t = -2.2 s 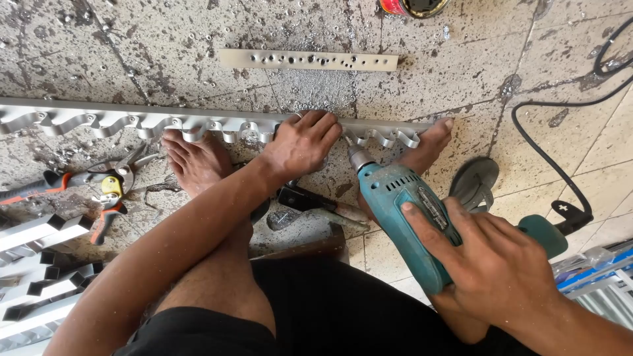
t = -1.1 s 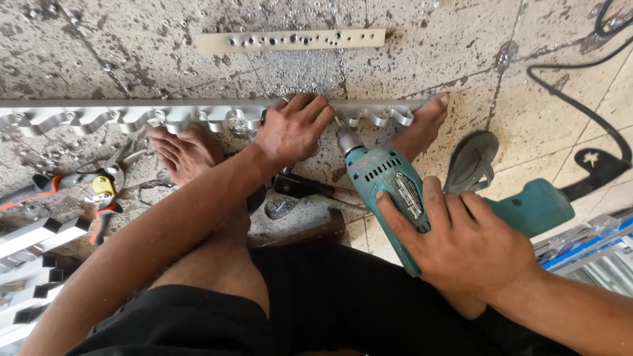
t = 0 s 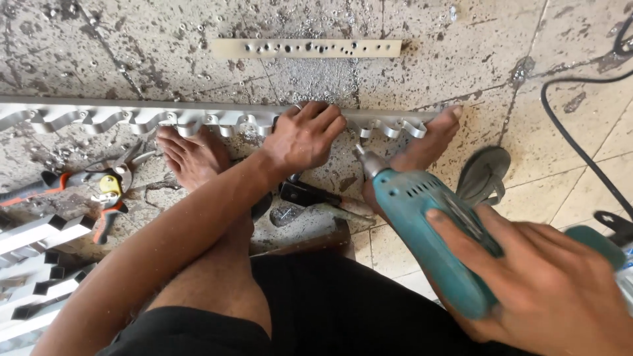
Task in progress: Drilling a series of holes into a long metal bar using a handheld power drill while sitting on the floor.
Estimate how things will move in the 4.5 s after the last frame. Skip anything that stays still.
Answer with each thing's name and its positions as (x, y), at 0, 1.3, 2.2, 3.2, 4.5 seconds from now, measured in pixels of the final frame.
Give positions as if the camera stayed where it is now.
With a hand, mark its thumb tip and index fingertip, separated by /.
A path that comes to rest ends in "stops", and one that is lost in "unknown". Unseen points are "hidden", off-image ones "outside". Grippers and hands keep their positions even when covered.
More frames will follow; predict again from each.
teal corded power drill: (440, 232) (438, 229) (452, 238) (414, 213) (406, 214)
left hand: (334, 129)/(333, 129) (333, 125)/(336, 120) (302, 136)/(328, 109) (324, 148)/(324, 118) (320, 135)/(326, 123)
right hand: (465, 278)/(442, 215) (462, 272)/(447, 214) (487, 286)/(470, 219) (435, 253)/(412, 201) (419, 248)/(407, 198)

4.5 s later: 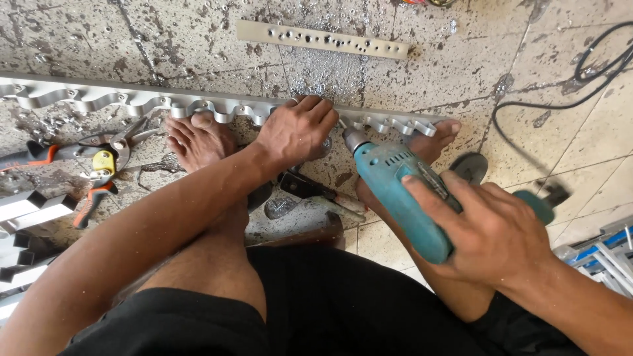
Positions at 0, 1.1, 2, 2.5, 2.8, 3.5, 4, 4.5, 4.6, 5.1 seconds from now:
teal corded power drill: (408, 196) (396, 191) (439, 201) (439, 191) (438, 186) (482, 198) (470, 183) (457, 181) (446, 189) (439, 179)
long aluminium bar with wavy strip: (210, 106) (207, 107) (212, 107) (225, 111) (227, 110) (256, 112) (264, 110) stops
left hand: (320, 129)/(327, 117) (323, 135)/(328, 115) (266, 116)/(278, 107) (277, 113)/(286, 106) (280, 114)/(290, 108) (316, 131)/(314, 106) (313, 109)/(317, 104) (309, 110)/(316, 104) (320, 122)/(314, 103) (309, 117)/(316, 104)
right hand: (418, 229)/(410, 179) (407, 199)/(388, 172) (450, 236)/(442, 180) (447, 224)/(452, 171) (441, 218)/(453, 166) (496, 235)/(502, 174) (481, 221)/(493, 161) (468, 214)/(483, 160) (443, 230)/(460, 174) (434, 212)/(450, 157)

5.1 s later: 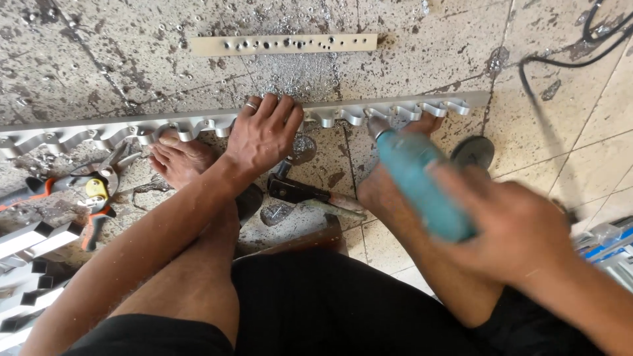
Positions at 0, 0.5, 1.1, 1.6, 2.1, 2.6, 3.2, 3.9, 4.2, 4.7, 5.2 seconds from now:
teal corded power drill: (425, 181) (449, 211) (409, 199) (409, 198) (398, 190) (400, 233) (403, 193) (483, 204) (576, 231) (568, 240) (448, 255)
long aluminium bar with wavy strip: (242, 120) (235, 122) (242, 122) (241, 121) (239, 113) (215, 137) (193, 106) (164, 105) (174, 101) (217, 171) (220, 149)
left hand: (293, 121)/(297, 107) (309, 125)/(319, 113) (313, 126)/(323, 109) (312, 124)/(323, 108) (313, 118)/(324, 103) (302, 159)/(337, 138) (313, 127)/(336, 109) (302, 124)/(324, 107) (275, 138)/(296, 96) (163, 180)/(140, 141) (313, 152)/(310, 111)
right hand: (425, 216)/(434, 157) (467, 252)/(477, 184) (428, 232)/(416, 184) (427, 233)/(417, 181) (401, 225)/(391, 170) (419, 282)/(396, 205) (435, 225)/(391, 184) (492, 255)/(504, 179) (566, 281)/(626, 210) (569, 291)/(624, 221) (465, 293)/(465, 235)

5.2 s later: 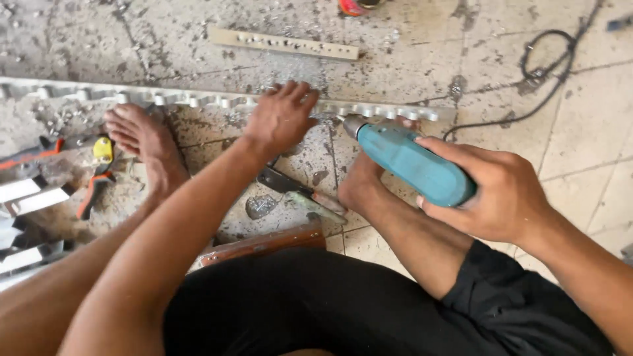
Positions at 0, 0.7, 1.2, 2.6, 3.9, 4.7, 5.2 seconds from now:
teal corded power drill: (415, 163) (404, 148) (394, 148) (418, 141) (384, 162) (379, 154) (370, 146)
long aluminium bar with wavy strip: (242, 102) (251, 98) (249, 101) (270, 108) (262, 109) stops
left hand: (314, 123)/(315, 89) (328, 108)/(328, 104) (327, 110)/(331, 105) (340, 119)/(345, 109) (315, 113)/(320, 109) stops
right hand: (431, 202)/(427, 138) (417, 185)/(415, 124) (406, 177)/(408, 124) (423, 174)/(438, 123) (399, 200)/(397, 139) (383, 177)/(369, 135) (378, 164)/(360, 127)

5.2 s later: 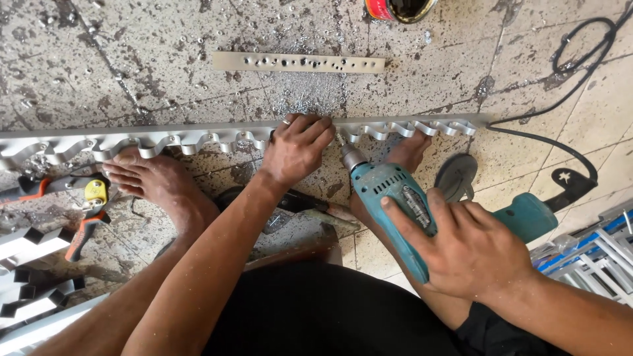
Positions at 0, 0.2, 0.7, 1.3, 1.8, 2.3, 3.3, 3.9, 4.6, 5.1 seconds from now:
teal corded power drill: (401, 213) (402, 212) (398, 210) (432, 242) (438, 236) (432, 221) (428, 219) (410, 219) (414, 230) (429, 212)
long aluminium bar with wavy strip: (265, 134) (267, 132) (267, 136) (269, 134) (304, 137) (309, 141) (307, 141) (303, 138) (303, 139) (300, 144)
left hand: (320, 133)/(331, 127) (320, 134)/(331, 128) (325, 137)/(333, 134) (301, 146)/(323, 128) (332, 140)/(340, 131) (343, 142)/(350, 137) (341, 145)/(346, 141) (340, 143)/(346, 135) (341, 144)/(344, 140) (338, 146)/(345, 146)
right hand: (408, 231)/(389, 193) (415, 227)/(390, 192) (400, 244)/(405, 181) (447, 280)/(438, 219) (450, 270)/(452, 215) (443, 254)/(446, 200) (429, 246)/(440, 201) (410, 250)/(417, 197) (403, 241)/(407, 208) (434, 244)/(442, 188)

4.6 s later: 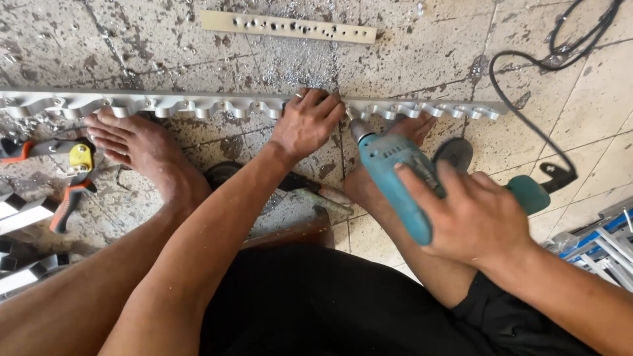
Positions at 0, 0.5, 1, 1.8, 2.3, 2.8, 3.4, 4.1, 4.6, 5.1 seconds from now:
teal corded power drill: (405, 185) (422, 168) (429, 182) (425, 176) (431, 203) (419, 184) (417, 182) (408, 183) (403, 180) (403, 179)
long aluminium bar with wavy strip: (295, 106) (291, 110) (294, 106) (294, 109) (303, 109) (309, 110) stops
left hand: (334, 113)/(337, 107) (330, 112)/(337, 112) (339, 112)/(340, 106) (334, 113)/(340, 107) (299, 117)/(314, 105) (323, 111)/(335, 107) (324, 114)/(335, 109) (331, 115)/(338, 109) stops
right hand: (394, 199)/(398, 161) (428, 203)/(436, 140) (437, 217)/(446, 158) (434, 214)/(443, 152) (446, 241)/(443, 179) (429, 219)/(431, 160) (429, 217)/(431, 159) (413, 214)/(418, 157) (413, 202)/(398, 159) (406, 202)/(398, 160)

